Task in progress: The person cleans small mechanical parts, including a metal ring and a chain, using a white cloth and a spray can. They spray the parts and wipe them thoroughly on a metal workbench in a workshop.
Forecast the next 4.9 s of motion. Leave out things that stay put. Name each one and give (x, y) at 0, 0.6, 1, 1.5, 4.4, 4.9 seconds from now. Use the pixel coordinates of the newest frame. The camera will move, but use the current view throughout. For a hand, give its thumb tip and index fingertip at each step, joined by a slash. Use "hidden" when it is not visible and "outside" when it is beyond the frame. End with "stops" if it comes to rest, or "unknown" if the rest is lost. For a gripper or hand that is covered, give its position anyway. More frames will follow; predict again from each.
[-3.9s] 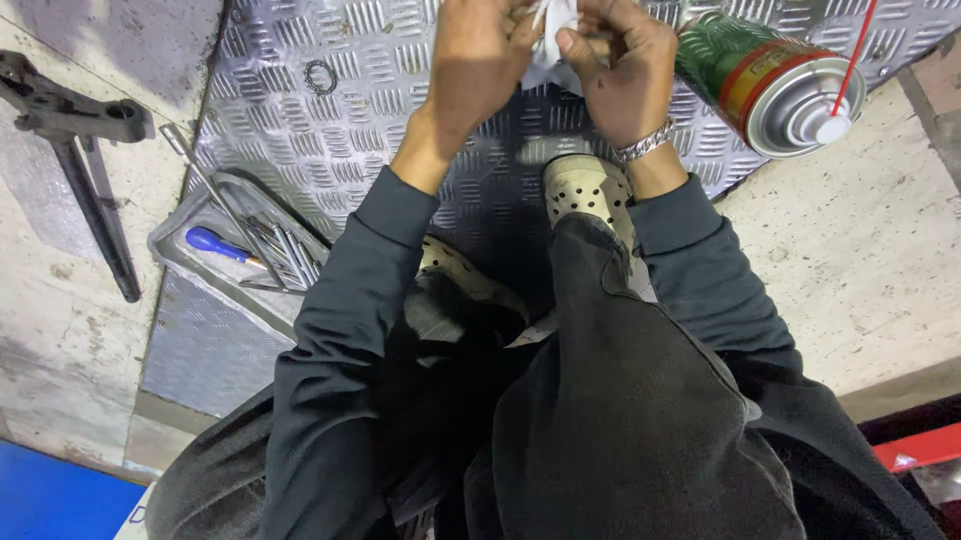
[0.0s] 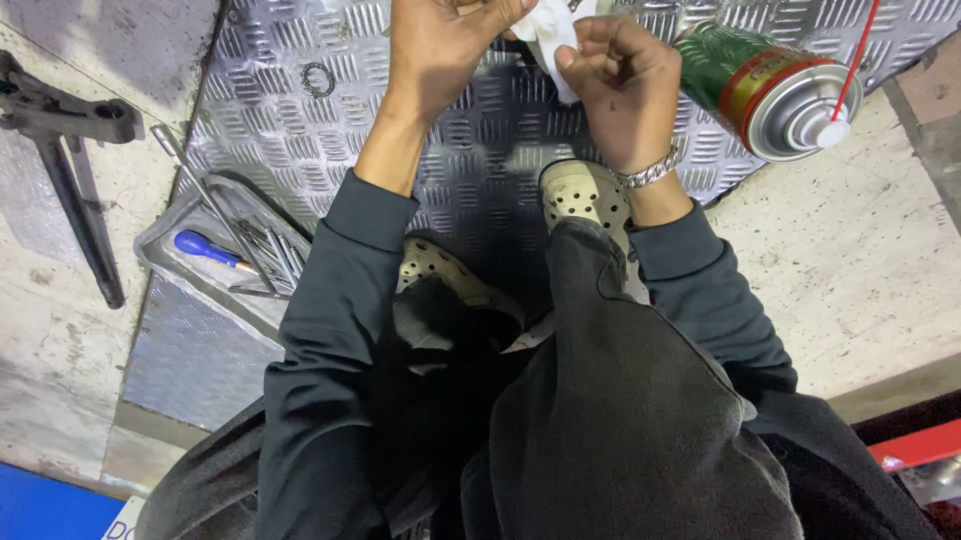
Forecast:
white cloth: (553, 36) (543, 38) (543, 41) (535, 64) (561, 7) (441, 52)
metal ball bearing ring: hidden (571, 11) (564, 13) (568, 12) hidden outside
left hand: outside (531, 36)/(520, 6) (540, 41)/outside (538, 24)/(494, 34) unknown
right hand: (558, 51)/(573, 34) (597, 12)/(588, 16) (591, 14)/(581, 12) (595, 14)/(583, 22) (596, 52)/outside (494, 103)/(470, 24)

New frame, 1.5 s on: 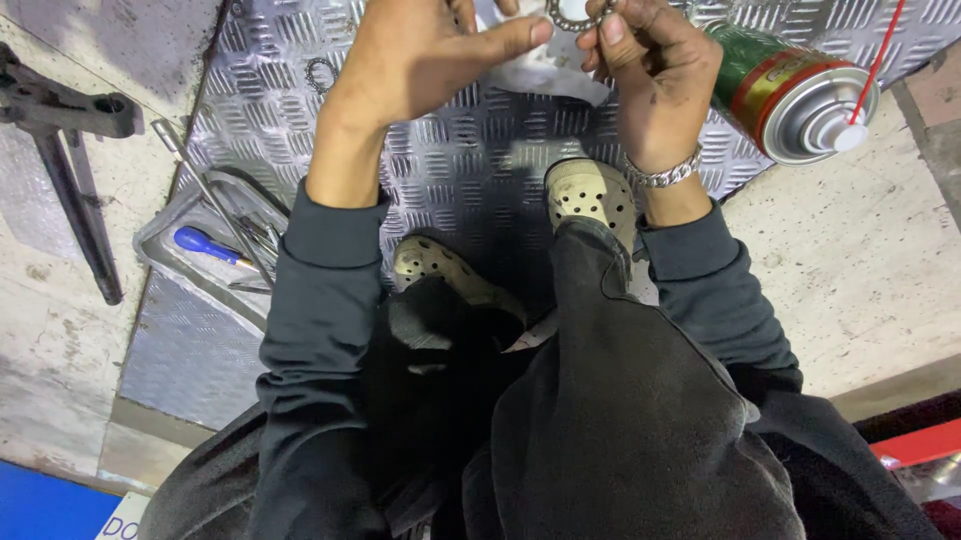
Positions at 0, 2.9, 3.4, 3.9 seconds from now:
white cloth: (544, 63) (567, 4) (445, 49) (393, 51)
metal ball bearing ring: (578, 10) hidden outside outside
right hand: (605, 12)/(592, 21) (602, 50)/outside (498, 101)/(476, 21) (451, 62)/(420, 37)

